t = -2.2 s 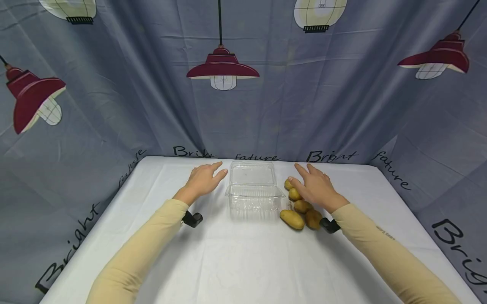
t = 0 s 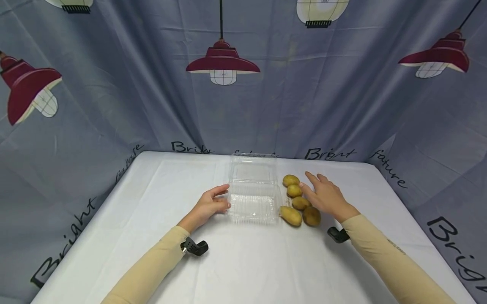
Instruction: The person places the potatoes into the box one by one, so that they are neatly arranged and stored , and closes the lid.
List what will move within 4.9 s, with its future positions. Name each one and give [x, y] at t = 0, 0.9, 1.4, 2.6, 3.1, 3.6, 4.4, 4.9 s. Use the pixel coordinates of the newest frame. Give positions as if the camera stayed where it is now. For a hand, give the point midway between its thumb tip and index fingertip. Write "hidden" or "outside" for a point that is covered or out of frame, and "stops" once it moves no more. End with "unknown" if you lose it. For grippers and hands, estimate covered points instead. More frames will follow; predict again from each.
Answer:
right hand: [309, 178] [319, 180] [321, 183] [325, 194] [323, 197] [319, 203] [316, 209] [315, 209]

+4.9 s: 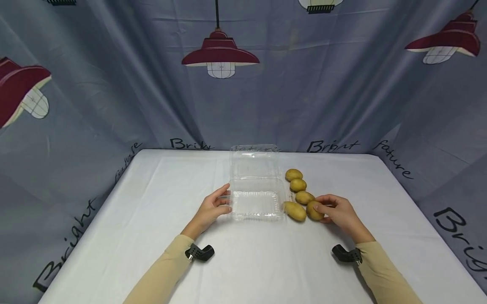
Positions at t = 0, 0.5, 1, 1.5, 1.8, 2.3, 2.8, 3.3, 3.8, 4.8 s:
round brownish potato: [315, 211] [315, 211] [315, 211] [315, 211] [315, 211] [316, 210] [315, 194] [299, 180] [280, 175] [249, 182]
right hand: [320, 204] [319, 204] [319, 204] [319, 204] [319, 204] [321, 202] [319, 188] [303, 174] [283, 168] [250, 177]

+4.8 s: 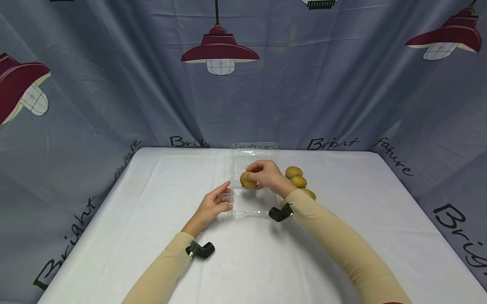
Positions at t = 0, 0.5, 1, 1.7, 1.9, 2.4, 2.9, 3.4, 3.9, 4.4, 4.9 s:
round brownish potato: [249, 180] [244, 185] [241, 192] stops
right hand: [250, 174] [245, 181] [241, 188] [242, 188] [243, 186] [249, 181] [263, 169] [290, 158] [311, 163] [317, 175] [316, 179]

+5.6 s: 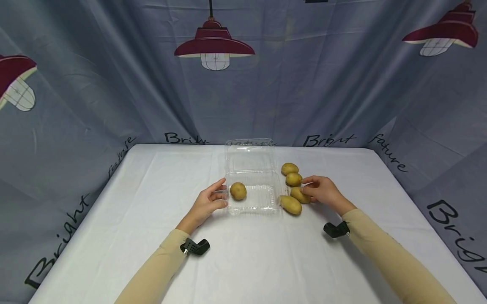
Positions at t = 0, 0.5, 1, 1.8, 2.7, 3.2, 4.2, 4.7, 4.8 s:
oval yellow potato: [301, 195] [300, 196] [300, 197] [299, 195] [295, 184] [287, 177] [257, 179] [252, 185] [252, 186]
right hand: [306, 186] [301, 193] [300, 193] [300, 190] [298, 178] [288, 171] [257, 175] [252, 180] [252, 181]

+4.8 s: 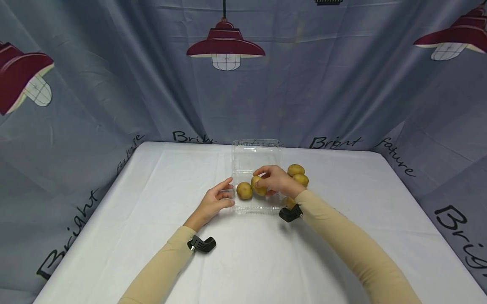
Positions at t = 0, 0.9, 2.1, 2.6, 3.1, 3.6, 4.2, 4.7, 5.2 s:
right hand: [259, 181] [259, 184] [257, 188] [259, 184] [266, 174] [280, 162] [300, 161] [309, 161] [313, 163]

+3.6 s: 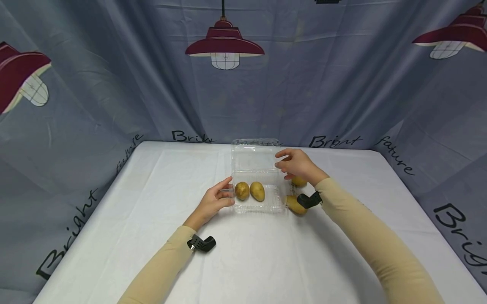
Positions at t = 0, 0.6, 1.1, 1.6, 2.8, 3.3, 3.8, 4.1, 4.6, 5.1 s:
right hand: [280, 162] [299, 160] [309, 160] [313, 162] [307, 172] [305, 173] [301, 175] stops

